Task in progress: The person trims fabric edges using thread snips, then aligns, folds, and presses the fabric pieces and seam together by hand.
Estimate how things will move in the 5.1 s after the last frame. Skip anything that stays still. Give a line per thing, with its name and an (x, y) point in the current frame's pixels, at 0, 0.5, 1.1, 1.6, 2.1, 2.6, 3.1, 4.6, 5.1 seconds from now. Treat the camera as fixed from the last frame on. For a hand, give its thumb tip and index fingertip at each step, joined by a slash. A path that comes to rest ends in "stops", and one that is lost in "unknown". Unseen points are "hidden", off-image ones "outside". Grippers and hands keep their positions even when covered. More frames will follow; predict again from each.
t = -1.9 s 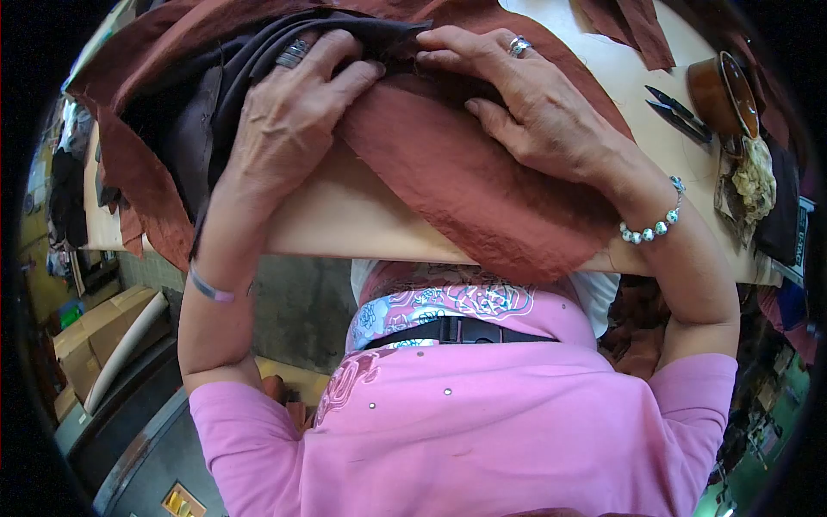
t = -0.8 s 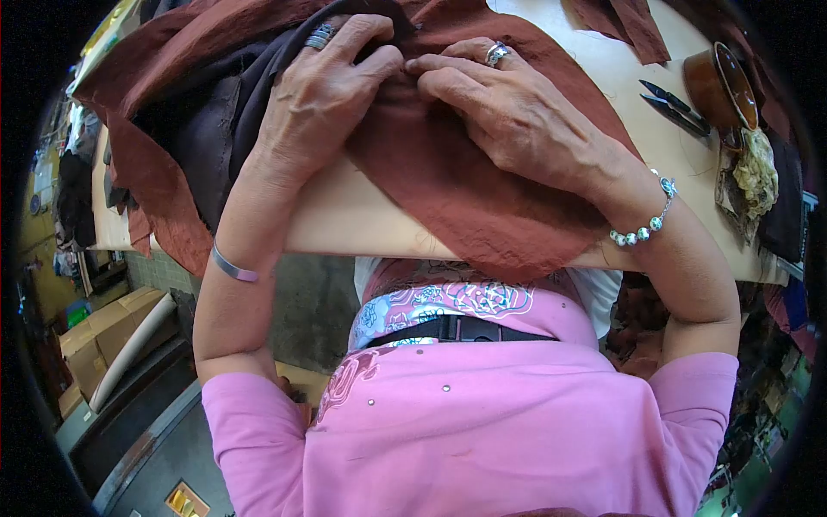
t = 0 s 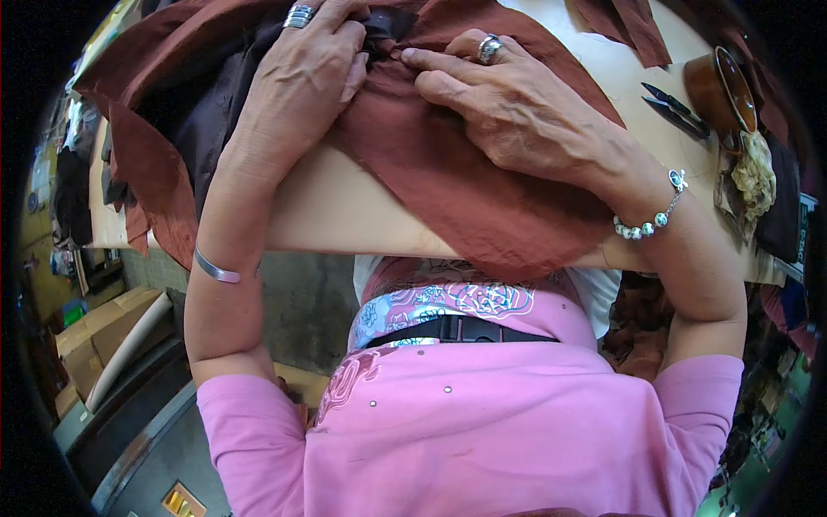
rust-brown garment with dark lining: (368, 90) (370, 89) (364, 88) (379, 86) (317, 32) (315, 89) (328, 80) (294, 88) (294, 92)
left hand: (352, 58)/(350, 41) (354, 49)/(353, 30) (391, 36)/(357, 34) (387, 32)/(369, 19) (386, 136)/(404, 87) (375, 135)/(389, 159) (398, 158)/(392, 177) (386, 108)/(393, 111) (391, 130)/(405, 132)
right hand: (469, 107)/(425, 84) (460, 106)/(411, 87) (453, 105)/(413, 86) (581, 256)/(565, 230) unknown

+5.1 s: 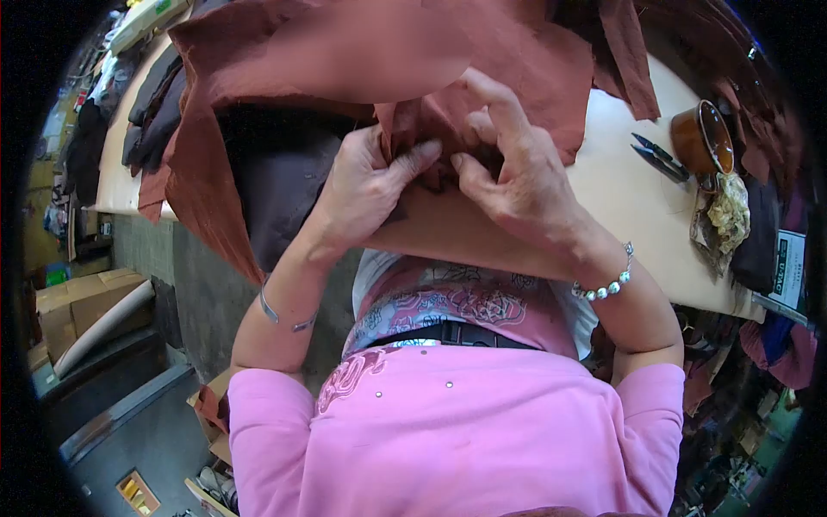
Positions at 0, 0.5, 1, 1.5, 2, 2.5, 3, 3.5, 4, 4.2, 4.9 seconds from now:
rust-brown garment with dark lining: (368, 97) (325, 122) (321, 139) (299, 64) (330, 35) (297, 70) (301, 51) (391, 130) (357, 123) (325, 131) (378, 48)
left hand: (438, 144)/(444, 149) (467, 238)/(466, 218) (451, 329)/(437, 302) (144, 30)/(166, 0) (421, 124)/(432, 71) (265, 201)/(265, 156) (363, 107)/(411, 67) (413, 222)/(456, 204) (278, 181)/(276, 129) (204, 210)/(176, 204) unknown
right hand: (466, 153)/(447, 66) (467, 67)/outside outside (606, 19)/outside (473, 30)/outside outside outside (681, 128)/(673, 98) (595, 175)/(580, 112) (437, 258)/(393, 191) outside

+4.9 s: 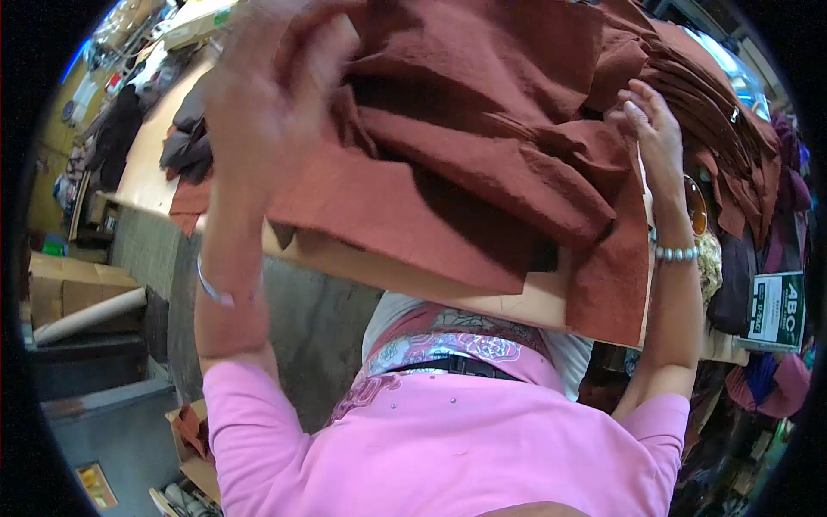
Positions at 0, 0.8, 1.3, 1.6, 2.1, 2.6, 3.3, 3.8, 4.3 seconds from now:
rust-brown garment with dark lining: (452, 142) (507, 123) (516, 147) (541, 83) (629, 70) (656, 69) (707, 164) stops
dark-lined rust-brown garment, inside out: (191, 123) (191, 123) (191, 123) (191, 123) (191, 123) (191, 123) (269, 58) (435, 27) (424, 110)
left hand: (329, 43)/(328, 16) (370, 71)/(396, 42) (364, 54)/(381, 39) (262, 33)/outside unknown
right hand: (624, 96)/(621, 81) (532, 183)/(540, 169) (584, 176)/(581, 157) (635, 183)/(607, 129) (758, 106)/(751, 73) (755, 149)/(759, 131) (589, 205)/(575, 178) (559, 55)/(513, 40) (560, 122)/(547, 117)

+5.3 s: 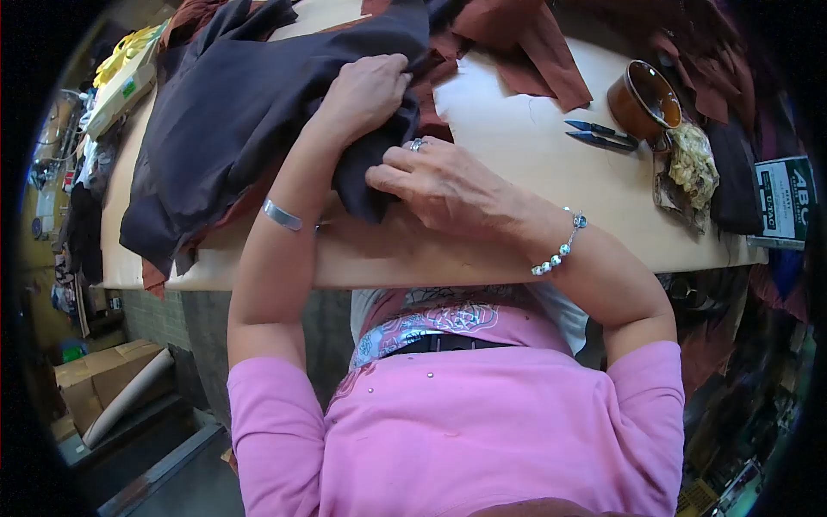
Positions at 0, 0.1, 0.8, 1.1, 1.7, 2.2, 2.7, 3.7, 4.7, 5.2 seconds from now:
dark-lined rust-brown garment, inside out: (291, 110) (293, 105) (311, 97) (306, 116) (306, 49) outside (323, 51) (294, 77) (324, 71) (314, 84)
left hand: (410, 73)/(396, 69) (396, 66)/(384, 67) (385, 51)/(392, 49) (251, 28)/(269, 19) (235, 35)/(252, 35) (312, 92)/(341, 86) (277, 64)/(291, 48) (254, 89)/(270, 74) (310, 113)/(323, 110) (345, 167)/(357, 136)
right hand: (399, 195)/(380, 184) (399, 193)/(378, 180) (431, 74)/(433, 51) (426, 83)/(426, 80) (343, 115)/(363, 105) outside/(376, 1) (386, 49)/(373, 47) (424, 51)/(424, 42) (405, 45)/(399, 31) (418, 68)/(405, 50)

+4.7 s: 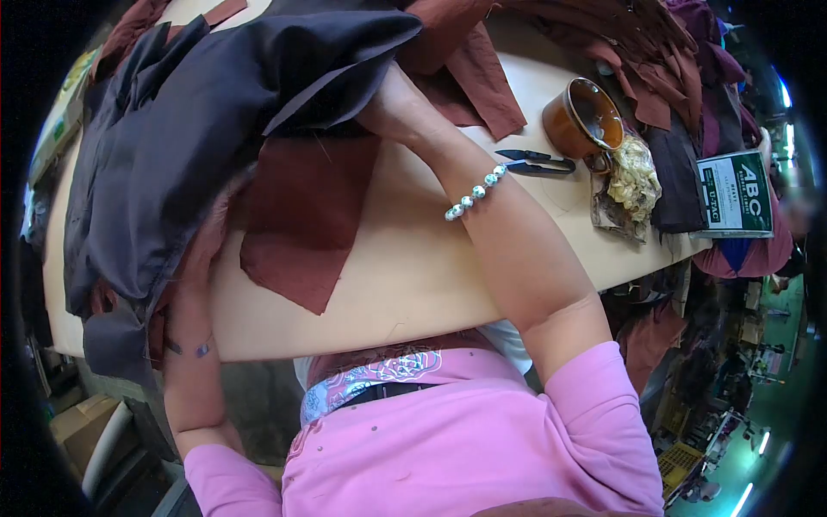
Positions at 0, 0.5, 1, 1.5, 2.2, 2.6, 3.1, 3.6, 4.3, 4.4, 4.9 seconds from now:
dark-lined rust-brown garment, inside out: (226, 129) (226, 146) (215, 177) (235, 201) (221, 206) (228, 191) (230, 203) (247, 205) (250, 206) (244, 209) (253, 196)
left hand: (222, 165)/(238, 155) (260, 240)/(268, 203) (326, 257)/(318, 199) (314, 260)/(321, 244) (291, 171)/(300, 140) (310, 182)/(292, 129) (344, 259)/(353, 234) (334, 279)/(376, 257) (359, 278)/(377, 262) (356, 281)/(372, 262) (366, 285)/(389, 266)
right hand: (319, 80)/(313, 63) (333, 107)/(320, 85) (379, 172)/(375, 113) (430, 190)/(421, 132) (405, 220)/(385, 163) (386, 147)/(382, 108) (384, 140)/(379, 95) (423, 215)/(397, 162) (466, 264)/(431, 228) (464, 269)/(435, 235) (460, 258)/(448, 217)

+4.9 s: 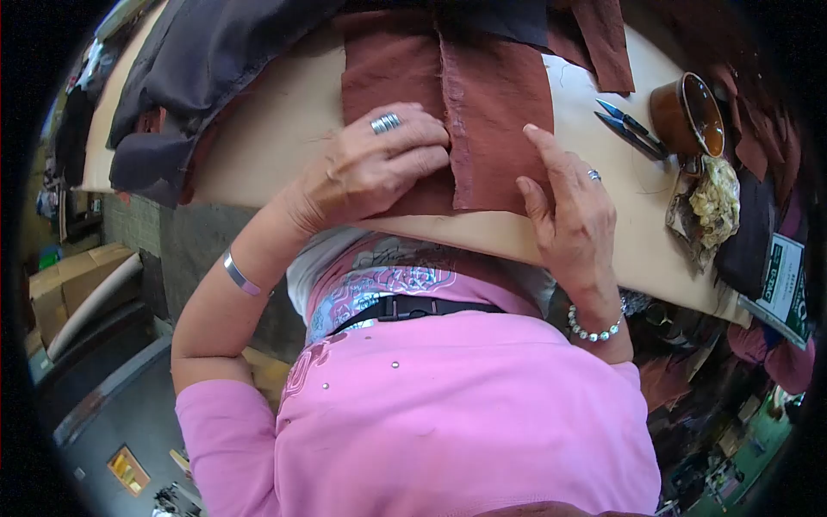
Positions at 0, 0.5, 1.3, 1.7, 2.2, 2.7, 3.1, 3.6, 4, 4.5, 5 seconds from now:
dark-lined rust-brown garment, inside out: (329, 39) (335, 26) (334, 35) (343, 31) (352, 24) (352, 28) (352, 33) (351, 38) (349, 36) (355, 35) (355, 28)
left hand: (415, 168)/(447, 154) (405, 182)/(451, 157) (399, 164)/(448, 143) (404, 167)/(459, 140) (410, 141)/(451, 117) (407, 174)/(476, 161) (406, 111)/(464, 96) (402, 130)/(467, 115) (420, 131)/(460, 109) (423, 117)/(460, 94) (420, 99)/(467, 81)
right hand: (526, 181)/(529, 126) (536, 162)/(527, 120) (542, 153)/(537, 107) (542, 120)/(528, 65) (543, 118)/(540, 60) (540, 107)/(520, 60) (507, 221)/(483, 187) (487, 229)/(476, 204) (484, 245)/(475, 221) (545, 83)/(560, 26) (549, 93)/(546, 38)

